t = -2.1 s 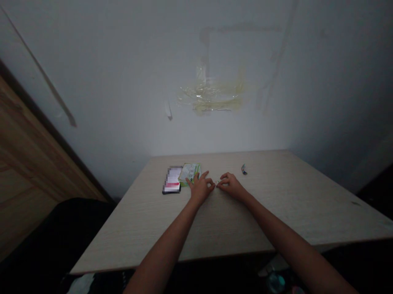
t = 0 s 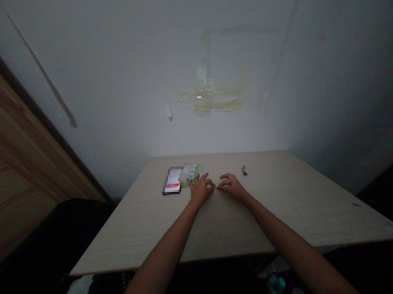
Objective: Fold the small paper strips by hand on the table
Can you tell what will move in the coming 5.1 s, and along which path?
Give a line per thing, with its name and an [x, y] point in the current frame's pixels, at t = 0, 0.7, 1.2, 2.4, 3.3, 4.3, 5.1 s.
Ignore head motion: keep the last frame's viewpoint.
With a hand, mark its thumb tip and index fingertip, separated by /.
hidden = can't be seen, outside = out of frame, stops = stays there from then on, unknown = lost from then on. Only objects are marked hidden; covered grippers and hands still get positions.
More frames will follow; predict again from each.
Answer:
left hand: [214, 187]/[213, 187] [215, 186]/[214, 187] [214, 186]/[214, 186] [214, 182]/[214, 183] [214, 183]/[215, 182] [212, 180]/[212, 179] [209, 179]/[209, 180]
right hand: [218, 188]/[219, 187] [219, 187]/[218, 186] [219, 185]/[218, 184] [220, 182]/[220, 182] [219, 181]/[219, 183] [222, 179]/[222, 180] [226, 177]/[225, 178]

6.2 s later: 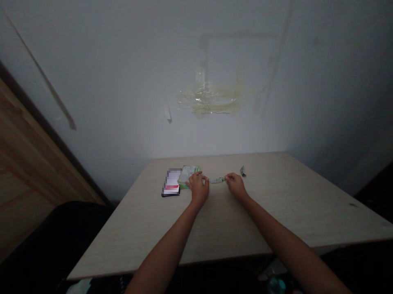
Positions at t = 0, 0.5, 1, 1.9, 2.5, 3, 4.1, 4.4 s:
left hand: [206, 180]/[208, 180] [208, 185]/[209, 185] [209, 185]/[211, 185] [213, 186]/[209, 186] [213, 186]/[209, 185] [213, 186]/[209, 184] [216, 189]/[216, 189] [217, 190]/[216, 188]
right hand: [226, 177]/[225, 178] [224, 181]/[223, 181] [224, 182]/[221, 182] [218, 185]/[222, 184] stops

